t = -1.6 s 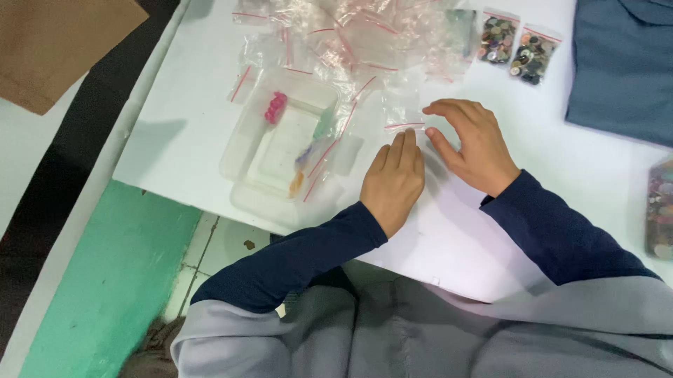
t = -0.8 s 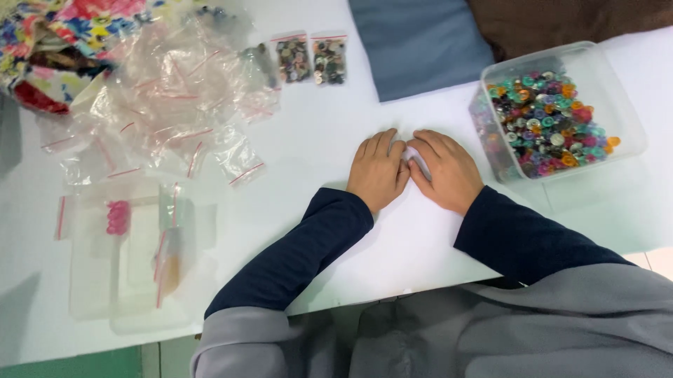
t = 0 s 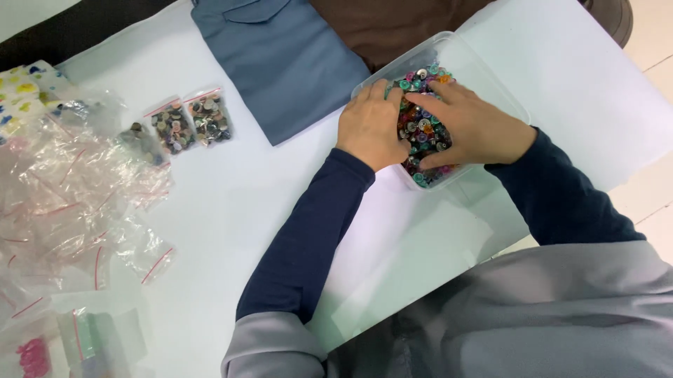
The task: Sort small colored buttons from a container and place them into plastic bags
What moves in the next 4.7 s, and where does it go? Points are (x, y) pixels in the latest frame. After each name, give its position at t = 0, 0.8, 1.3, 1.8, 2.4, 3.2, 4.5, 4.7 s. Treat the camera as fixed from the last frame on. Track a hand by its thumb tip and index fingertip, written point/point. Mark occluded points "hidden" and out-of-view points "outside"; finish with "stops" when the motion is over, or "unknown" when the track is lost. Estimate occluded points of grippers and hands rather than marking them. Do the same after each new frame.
teal button: hidden hidden hidden hidden hidden hidden (426, 89) (400, 108)
left hand: (403, 143)/(398, 96) (405, 122)/(405, 108) (424, 86)/(402, 96) (415, 79)/(403, 80) (414, 73)/(394, 92) (407, 113)/(419, 84) (360, 126)/(368, 105) (332, 151)/(322, 132)
right hand: (421, 166)/(407, 94) (418, 134)/(415, 103) (413, 109)/(421, 100) (429, 109)/(413, 94) (405, 133)/(403, 119) (444, 99)/(421, 80) (430, 95)/(419, 86) (409, 113)/(395, 106)

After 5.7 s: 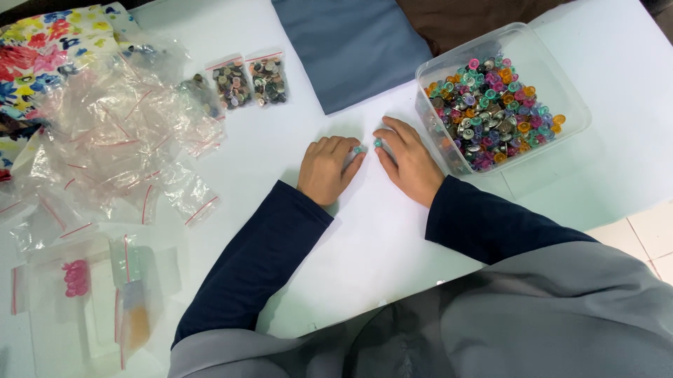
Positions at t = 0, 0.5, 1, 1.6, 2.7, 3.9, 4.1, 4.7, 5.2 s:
teal button: hidden hidden hidden hidden hidden (474, 96) (452, 96) (301, 162) (305, 162)
teal button: hidden hidden hidden hidden hidden hidden hidden (344, 142) (331, 152)
left hand: (362, 155)/(357, 144) (358, 153)/(355, 143) (358, 154)/(352, 143) (432, 124)/(424, 108) (459, 103)/(470, 91) (474, 99)/(466, 97) (452, 97)/(442, 98) (308, 160)/(298, 159) (315, 163)/(306, 158)
right hand: (378, 148)/(376, 131) (374, 146)/(376, 136) (373, 147)/(376, 130) (486, 106)/(468, 92) (489, 99)/(473, 83) (482, 87)/(480, 77) (469, 83)/(468, 78) (345, 148)/(331, 130) (327, 155)/(326, 150)

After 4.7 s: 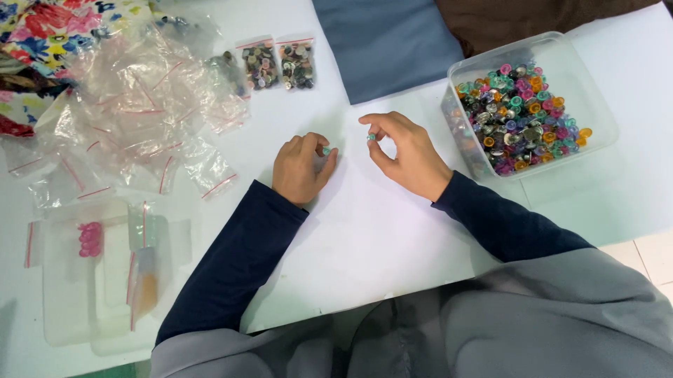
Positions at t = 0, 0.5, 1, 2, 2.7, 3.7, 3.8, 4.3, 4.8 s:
teal button: (371, 136) (355, 145) stops
left hand: (333, 150)/(324, 148) (338, 154)/(330, 148) (334, 154)/(330, 149) (331, 156)/(328, 147) (331, 157)/(330, 149) (502, 128)/(494, 94) (510, 140)/(493, 92) (499, 133)/(487, 86) (501, 92)/(502, 89)
right hand: (374, 142)/(362, 123) (353, 147)/(352, 143) (350, 151)/(349, 143) (380, 145)/(379, 136) (381, 144)/(381, 133) (542, 71)/(524, 37) (560, 67)/(553, 22) (506, 109)/(500, 77) (520, 99)/(501, 94)

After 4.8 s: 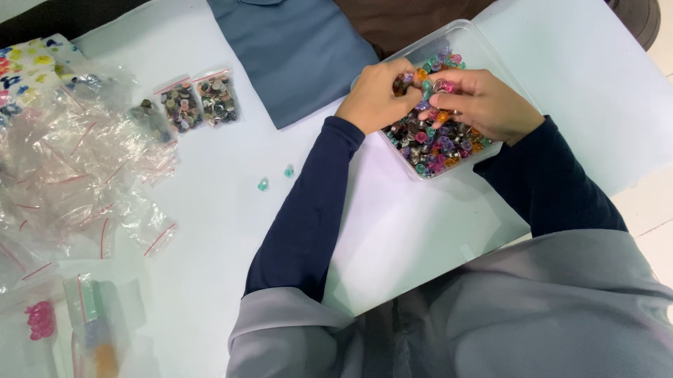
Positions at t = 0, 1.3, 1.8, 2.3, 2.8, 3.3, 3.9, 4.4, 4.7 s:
teal button: hidden hidden hidden hidden hidden (322, 188) (319, 175) stops
teal button: hidden hidden hidden hidden hidden (326, 176) (335, 163) stops
left hand: (414, 92)/(415, 89) (417, 94)/(426, 80) (435, 86)/(426, 99) (417, 76)/(420, 61) (403, 138)/(407, 130) (322, 196)/(323, 179) (321, 176)/(315, 162) (326, 170)/(320, 156) (322, 176)/(320, 159)
right hand: (429, 98)/(414, 95) (445, 104)/(427, 81) (438, 95)/(427, 94) (415, 109)/(409, 108) (429, 87)/(422, 76) (329, 179)/(319, 172) (333, 164)/(315, 146) (339, 166)/(319, 152) (339, 163)/(322, 149)

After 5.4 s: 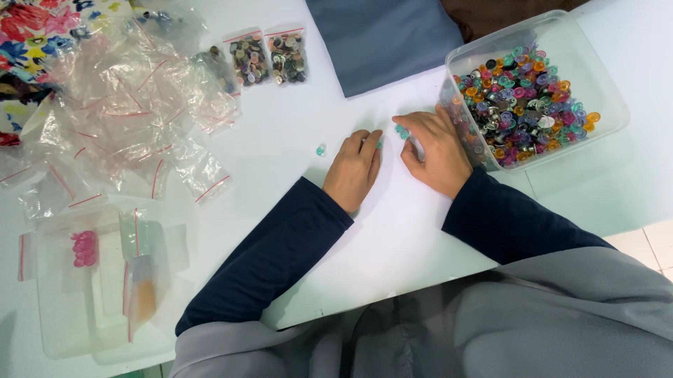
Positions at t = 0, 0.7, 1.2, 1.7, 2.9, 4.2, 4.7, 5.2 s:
teal button: hidden hidden hidden hidden hidden (499, 60) (332, 155) (324, 156)
teal button: hidden hidden hidden hidden hidden hidden (381, 144) (360, 147)
left hand: (375, 150)/(379, 131) (377, 146)/(384, 122) (492, 132)/(500, 79) (470, 117)/(484, 74) (491, 77)/(500, 76) (483, 65)/(486, 56) (337, 157)/(334, 149) (327, 163)/(328, 146)
right hand: (406, 141)/(394, 121) (413, 137)/(405, 111) (525, 86)/(506, 41) (505, 94)/(493, 69) (520, 76)/(502, 68) (518, 73)/(507, 61) (385, 146)/(379, 139) (361, 151)/(348, 137)

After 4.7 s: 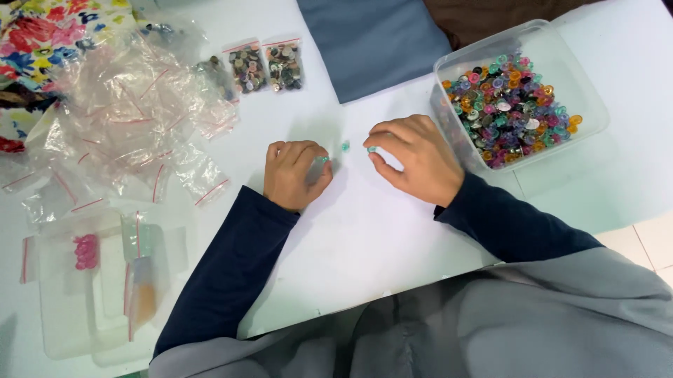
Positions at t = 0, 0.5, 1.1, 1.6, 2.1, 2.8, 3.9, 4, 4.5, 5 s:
teal button: (371, 149) (352, 153) stops
left hand: (329, 162)/(326, 155) (321, 168)/(321, 152) (320, 168)/(324, 148) (326, 167)/(328, 150) (326, 167)/(329, 148) (326, 167)/(328, 148) (422, 138)/(418, 126) (451, 115)/(446, 101) (450, 105)/(454, 100) (459, 104)/(458, 109)
right hand: (374, 151)/(368, 145) (352, 157)/(339, 143) (353, 156)/(338, 144) (355, 155)/(341, 136) (368, 150)/(364, 131) (371, 148)/(370, 132) (432, 137)/(417, 115) (477, 113)/(463, 85) (461, 127)/(464, 95) (487, 98)/(478, 81)

